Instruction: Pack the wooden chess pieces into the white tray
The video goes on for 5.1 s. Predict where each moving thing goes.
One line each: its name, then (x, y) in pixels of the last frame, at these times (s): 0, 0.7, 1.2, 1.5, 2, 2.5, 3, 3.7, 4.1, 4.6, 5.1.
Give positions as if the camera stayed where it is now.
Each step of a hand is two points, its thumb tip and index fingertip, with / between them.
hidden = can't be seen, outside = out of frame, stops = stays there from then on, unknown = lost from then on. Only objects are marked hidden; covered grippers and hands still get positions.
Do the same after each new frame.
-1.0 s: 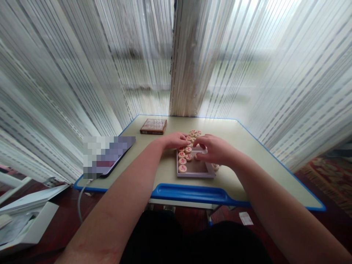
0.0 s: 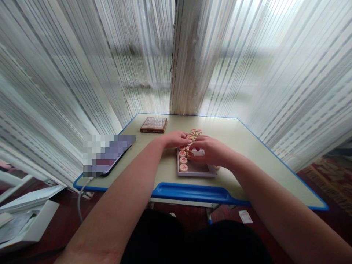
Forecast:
left hand: (192, 142)/(188, 148) (191, 143)/(186, 149) (190, 143)/(187, 149) (190, 143)/(187, 149) (191, 143)/(185, 149) (192, 143)/(185, 149) (192, 143)/(184, 149) (191, 141)/(187, 145) (187, 136)/(188, 138) (191, 140)/(192, 140) (187, 140)/(191, 140)
right hand: (190, 157)/(190, 152) (190, 157)/(190, 153) (191, 158)/(184, 148) (191, 158)/(185, 147) (195, 155)/(192, 150) (197, 153)/(193, 152) (198, 152)/(194, 152) (200, 140)/(196, 140) (192, 139)/(189, 137) (198, 134)/(197, 126) (200, 135)/(197, 134)

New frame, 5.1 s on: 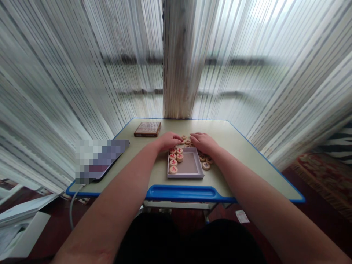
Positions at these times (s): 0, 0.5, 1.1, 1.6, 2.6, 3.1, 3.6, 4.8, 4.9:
round wooden chess piece: hidden hidden hidden hidden (188, 158) (188, 162) (186, 163) (182, 164) (181, 165)
left hand: (180, 143)/(184, 143) (180, 143)/(179, 141) (183, 137)/(181, 134) (180, 138)/(179, 133) (181, 143)/(180, 140) stops
right hand: (192, 137)/(190, 137) (200, 137)/(198, 134) (198, 136)/(198, 129) (190, 135)/(190, 134) (192, 160)/(188, 158) (191, 164)/(191, 161) (192, 165)/(189, 161) (188, 166)/(191, 163) (186, 166)/(191, 162)

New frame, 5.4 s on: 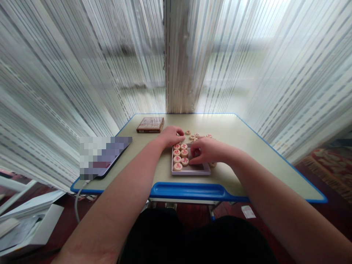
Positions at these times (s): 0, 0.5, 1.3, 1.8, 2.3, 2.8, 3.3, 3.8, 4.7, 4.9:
round wooden chess piece: hidden (192, 137) (191, 128) (190, 127) (190, 129) (190, 129) (188, 143) (184, 160) (181, 161) (181, 160)
left hand: (185, 138)/(183, 137) (189, 132)/(186, 128) (192, 127)/(192, 129) (192, 131)/(191, 127) (192, 136)/(190, 129) (192, 127)/(191, 129) (191, 123)/(189, 130) (191, 125)/(190, 131) stops
right hand: (191, 162)/(196, 158) (193, 136)/(198, 140) (194, 131)/(193, 131) (197, 132)/(192, 126) (193, 131)/(193, 136) (193, 135)/(192, 128) (190, 149)/(192, 143) (189, 164)/(189, 157) (190, 162)/(186, 160) (190, 161)/(186, 160)

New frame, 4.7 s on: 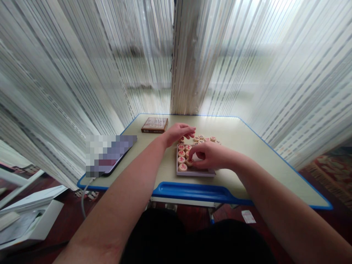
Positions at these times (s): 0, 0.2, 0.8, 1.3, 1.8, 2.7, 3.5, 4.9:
white square tray: (195, 161) (195, 161) (195, 161) (195, 161) (195, 161) (195, 156) (195, 154) (195, 152)
left hand: (198, 128)/(195, 133) (198, 129)/(195, 134) (198, 129)/(194, 134) (198, 129)/(193, 134) (192, 126)/(189, 132) (189, 125)/(186, 132) (187, 129)/(185, 135) (186, 131)/(183, 136)
right hand: (195, 163)/(191, 161) (195, 163)/(190, 161) (198, 152)/(195, 151) (197, 154)/(197, 153) (202, 141)/(202, 140) (202, 140)/(199, 141) (207, 137)/(207, 138) (198, 142)/(196, 140)

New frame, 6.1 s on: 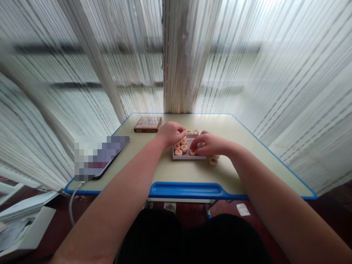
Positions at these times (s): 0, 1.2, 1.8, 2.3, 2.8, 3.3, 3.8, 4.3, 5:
round wooden chess piece: (192, 152) (186, 154) stops
left hand: (185, 131)/(183, 134) (183, 131)/(181, 134) (183, 131)/(180, 135) (183, 131)/(181, 134) (183, 131)/(180, 135) (183, 131)/(180, 134) (184, 129)/(181, 133) (186, 129)/(186, 133) (188, 129)/(190, 125)
right hand: (198, 152)/(191, 150) (191, 153)/(192, 152) (189, 153)/(192, 151) (188, 148)/(190, 147) (185, 148)/(189, 148) (190, 138)/(192, 143) (202, 128)/(200, 130) (212, 138)/(208, 134) (205, 134)/(205, 133)

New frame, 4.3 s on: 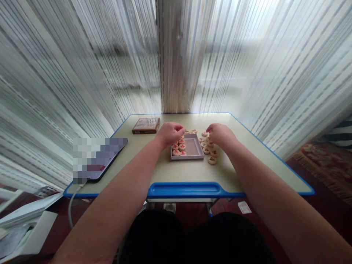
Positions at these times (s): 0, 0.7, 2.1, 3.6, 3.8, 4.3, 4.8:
round wooden chess piece: (205, 134) (203, 135) (198, 133) (190, 148) (191, 148) (189, 151) (190, 148)
left hand: (184, 129)/(183, 132) (185, 129)/(187, 125) (169, 129)/(170, 128) (173, 130)/(176, 130) stops
right hand: (210, 137)/(206, 133) (203, 133)/(203, 133) (193, 133)/(191, 134) (190, 145)/(190, 146) (193, 147)/(189, 147) (191, 151)/(190, 150) (192, 149)/(188, 146)

